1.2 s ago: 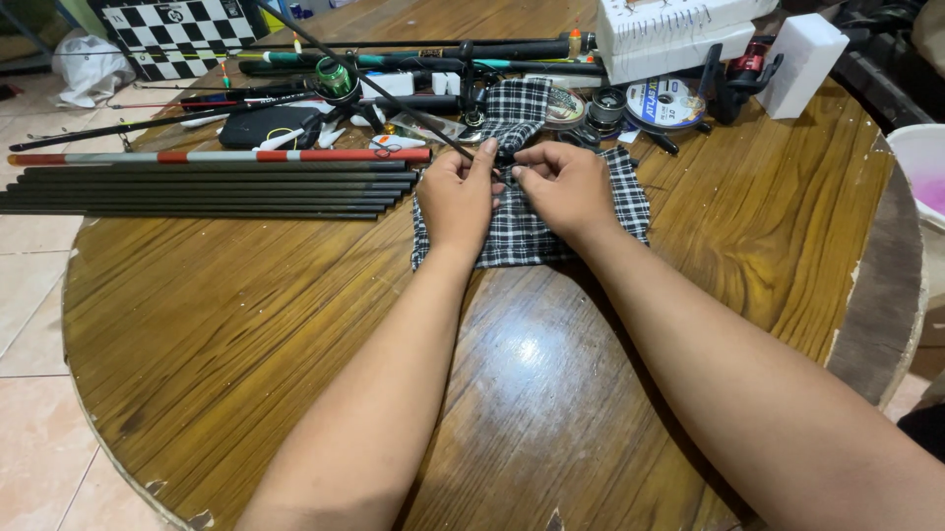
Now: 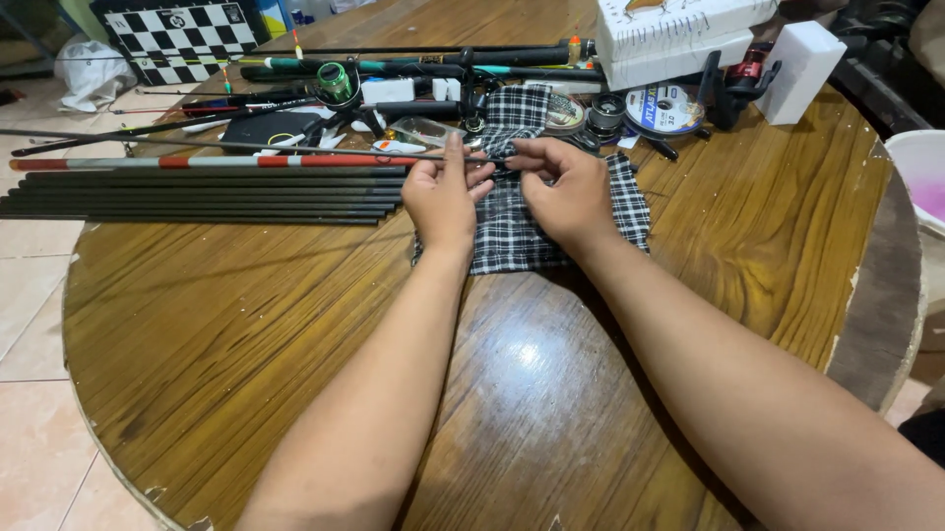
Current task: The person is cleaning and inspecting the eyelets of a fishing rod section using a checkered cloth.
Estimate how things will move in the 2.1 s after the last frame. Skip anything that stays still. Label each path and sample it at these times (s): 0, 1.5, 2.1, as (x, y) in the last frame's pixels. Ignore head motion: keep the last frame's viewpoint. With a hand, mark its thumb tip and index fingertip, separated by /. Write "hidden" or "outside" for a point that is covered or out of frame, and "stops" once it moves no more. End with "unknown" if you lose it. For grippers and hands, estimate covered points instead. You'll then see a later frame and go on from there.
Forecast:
thin dark fishing rod section: (273, 148) (305, 134) (405, 146)
left hand: (449, 133)/(462, 152) (490, 140)/(501, 155) (360, 135)/(380, 142)
right hand: (530, 178)/(511, 144) (510, 169)/(507, 149) (621, 119)/(618, 123)

